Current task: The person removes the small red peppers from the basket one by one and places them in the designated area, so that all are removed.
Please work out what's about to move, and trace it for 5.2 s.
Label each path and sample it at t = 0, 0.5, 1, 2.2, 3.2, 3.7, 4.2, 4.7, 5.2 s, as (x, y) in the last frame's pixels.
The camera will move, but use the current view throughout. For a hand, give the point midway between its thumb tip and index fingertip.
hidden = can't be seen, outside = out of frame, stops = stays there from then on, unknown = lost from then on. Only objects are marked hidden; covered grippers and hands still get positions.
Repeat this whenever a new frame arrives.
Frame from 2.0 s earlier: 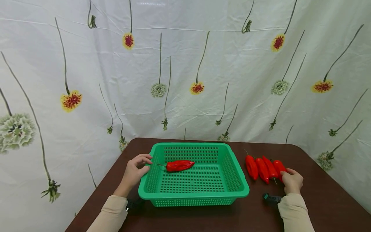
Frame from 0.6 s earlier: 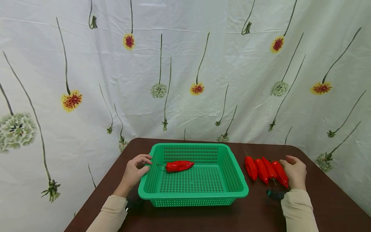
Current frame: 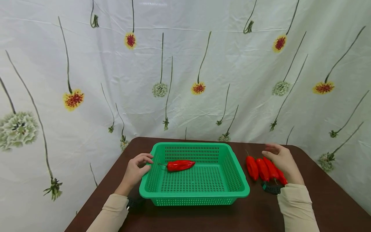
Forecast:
right hand: (256, 147) (244, 144) (227, 142) (192, 150) (182, 153) (179, 156) (180, 159) (179, 163) (177, 166)

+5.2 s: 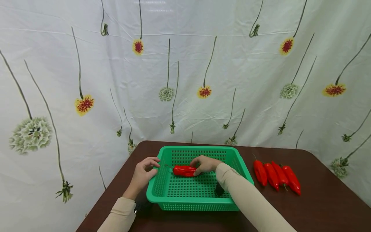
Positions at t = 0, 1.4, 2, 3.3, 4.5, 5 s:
small red pepper: (186, 171) (187, 181) (188, 184) (188, 182) (187, 173) (188, 163)
right hand: (184, 170) (184, 179) (185, 181) (184, 179) (184, 171) (185, 163)

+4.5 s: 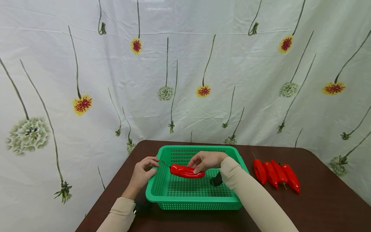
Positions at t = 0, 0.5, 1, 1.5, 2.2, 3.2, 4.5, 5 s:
small red pepper: (187, 172) (187, 162) (194, 151) (205, 144) (228, 142) (257, 146) (293, 160) (299, 167)
right hand: (183, 171) (184, 162) (191, 151) (202, 144) (224, 143) (253, 148) (289, 161) (295, 169)

